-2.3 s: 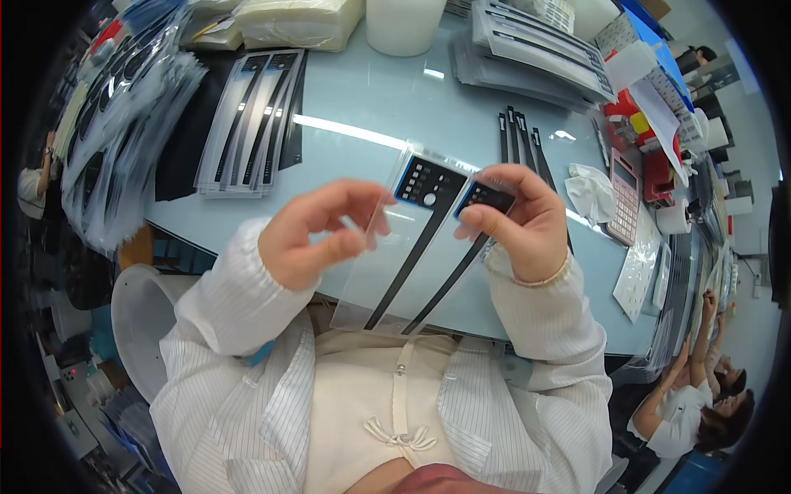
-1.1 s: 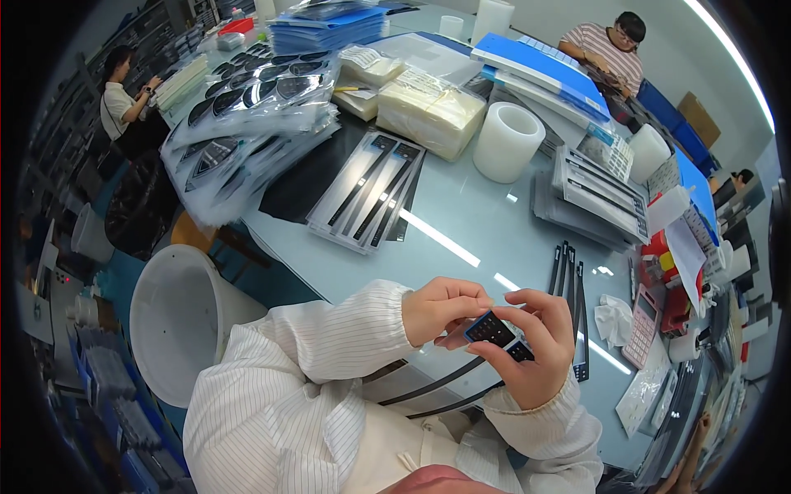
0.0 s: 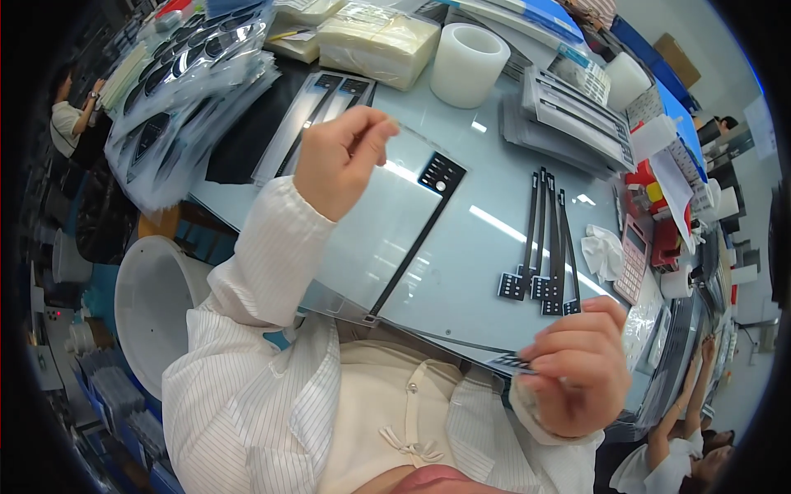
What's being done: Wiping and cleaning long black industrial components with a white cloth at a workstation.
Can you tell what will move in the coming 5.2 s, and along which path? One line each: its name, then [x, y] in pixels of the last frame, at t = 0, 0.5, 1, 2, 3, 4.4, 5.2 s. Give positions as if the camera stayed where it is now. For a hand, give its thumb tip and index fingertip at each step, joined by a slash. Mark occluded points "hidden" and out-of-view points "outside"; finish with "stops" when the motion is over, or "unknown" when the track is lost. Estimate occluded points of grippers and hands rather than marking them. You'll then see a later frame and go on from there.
clear plastic backing sheet: [377, 228] [349, 209] [383, 238] [412, 279] [365, 234] [236, 265] hidden
long black keypad strip: [476, 347] [515, 262] [495, 246] stops
long black keypad strip: [417, 245] [381, 220] [410, 249] [443, 309] [463, 359] [507, 285] [519, 275]
left hand: [388, 130]/[391, 135] [321, 101]/[334, 113] [351, 132]/[382, 138] [435, 197]/[445, 210] [366, 122]/[377, 130] [181, 251]/[190, 250] [194, 227]/[190, 226]
right hand: [517, 371]/[547, 360] [517, 288]/[518, 278] [508, 285]/[530, 268] [479, 289]/[483, 249] [504, 398]/[533, 391] [589, 283]/[595, 284] [595, 278]/[599, 271]

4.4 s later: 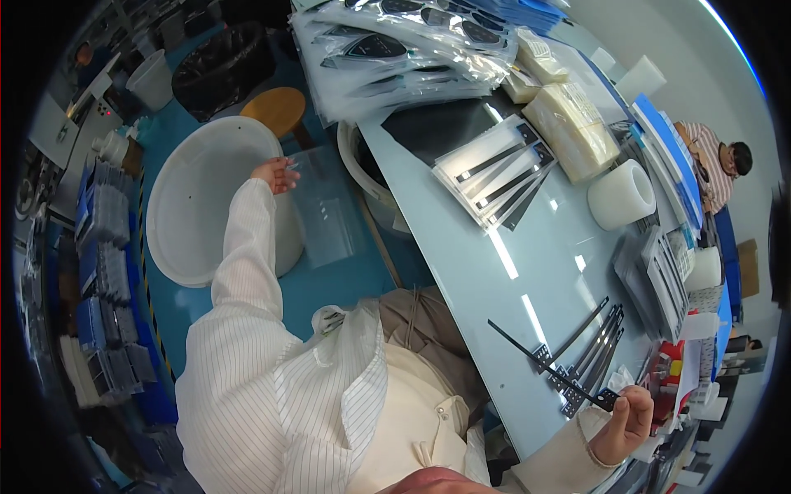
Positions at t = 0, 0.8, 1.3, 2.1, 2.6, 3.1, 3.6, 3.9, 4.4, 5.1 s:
long black keypad strip: [556, 373] [569, 369] [559, 309] stops
crumpled white cloth: [619, 380] [619, 380] [619, 380] [619, 380] [624, 395] [585, 270] [574, 265] [574, 270] [575, 276] [530, 318]
left hand: [284, 158]/[291, 163] [313, 148]/[308, 144] [363, 153]/[362, 141] [562, 259]/[579, 254] [568, 248]/[595, 244] [568, 250]/[598, 240] [562, 254]/[597, 239] [565, 260]/[601, 249] [560, 261]/[595, 256] [569, 281]/[589, 259]
right hand: [623, 397]/[625, 400] [630, 395]/[634, 392] [517, 336]/[519, 331] [612, 400]/[633, 393] [628, 397]/[636, 389] [594, 284]/[598, 269] [583, 279]/[585, 262] [582, 279]/[585, 265] [582, 286]/[585, 267] [534, 333]/[545, 316]

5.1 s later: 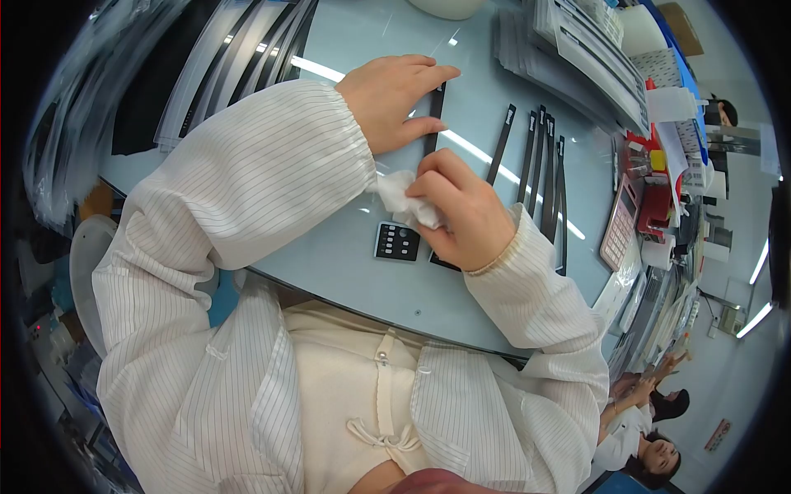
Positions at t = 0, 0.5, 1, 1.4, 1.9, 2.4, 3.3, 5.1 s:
crumpled white cloth: [405, 200] [362, 264] [373, 247] [360, 324] [364, 314] [364, 332] [506, 112] [453, 209]
left hand: [436, 115]/[451, 69] [429, 121]/[450, 70] [428, 123]/[447, 71] [432, 118]/[448, 68] [432, 121]/[448, 70] [431, 118]/[451, 71] [475, 133]/[497, 130] [483, 127]/[515, 106]
right hand: [423, 217]/[418, 193] [384, 283]/[384, 267] [400, 280]/[392, 252] [372, 343]/[362, 323] [382, 326]/[372, 300] [387, 336]/[381, 320] [514, 132]/[505, 109] [475, 221]/[464, 209]

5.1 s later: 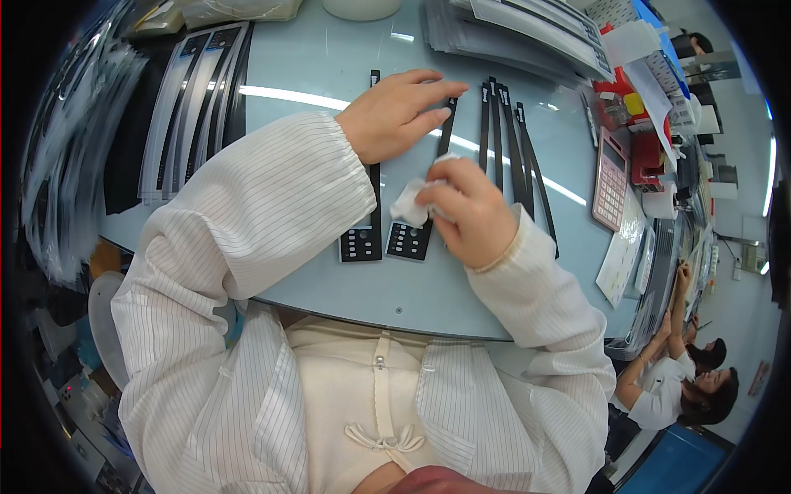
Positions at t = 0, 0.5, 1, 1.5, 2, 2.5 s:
long black keypad strip: [374, 185] [374, 185] [374, 185] [367, 167] [371, 160] [357, 141]
long black keypad strip: [541, 185] [541, 185] [541, 185] [541, 185] [542, 184] [560, 177]
crumpled white cloth: [417, 201] [365, 322] [388, 315] [586, 217] stops
left hand: [432, 115]/[461, 86] [438, 114]/[454, 93] [415, 124]/[432, 93] [353, 282]/[374, 204] [355, 250]/[376, 177] [335, 216]/[360, 155]
right hand: [445, 209]/[428, 198] [388, 322]/[376, 310] [393, 327]/[394, 319] [583, 222]/[599, 201] [534, 266]/[554, 234] [537, 240]/[558, 221]

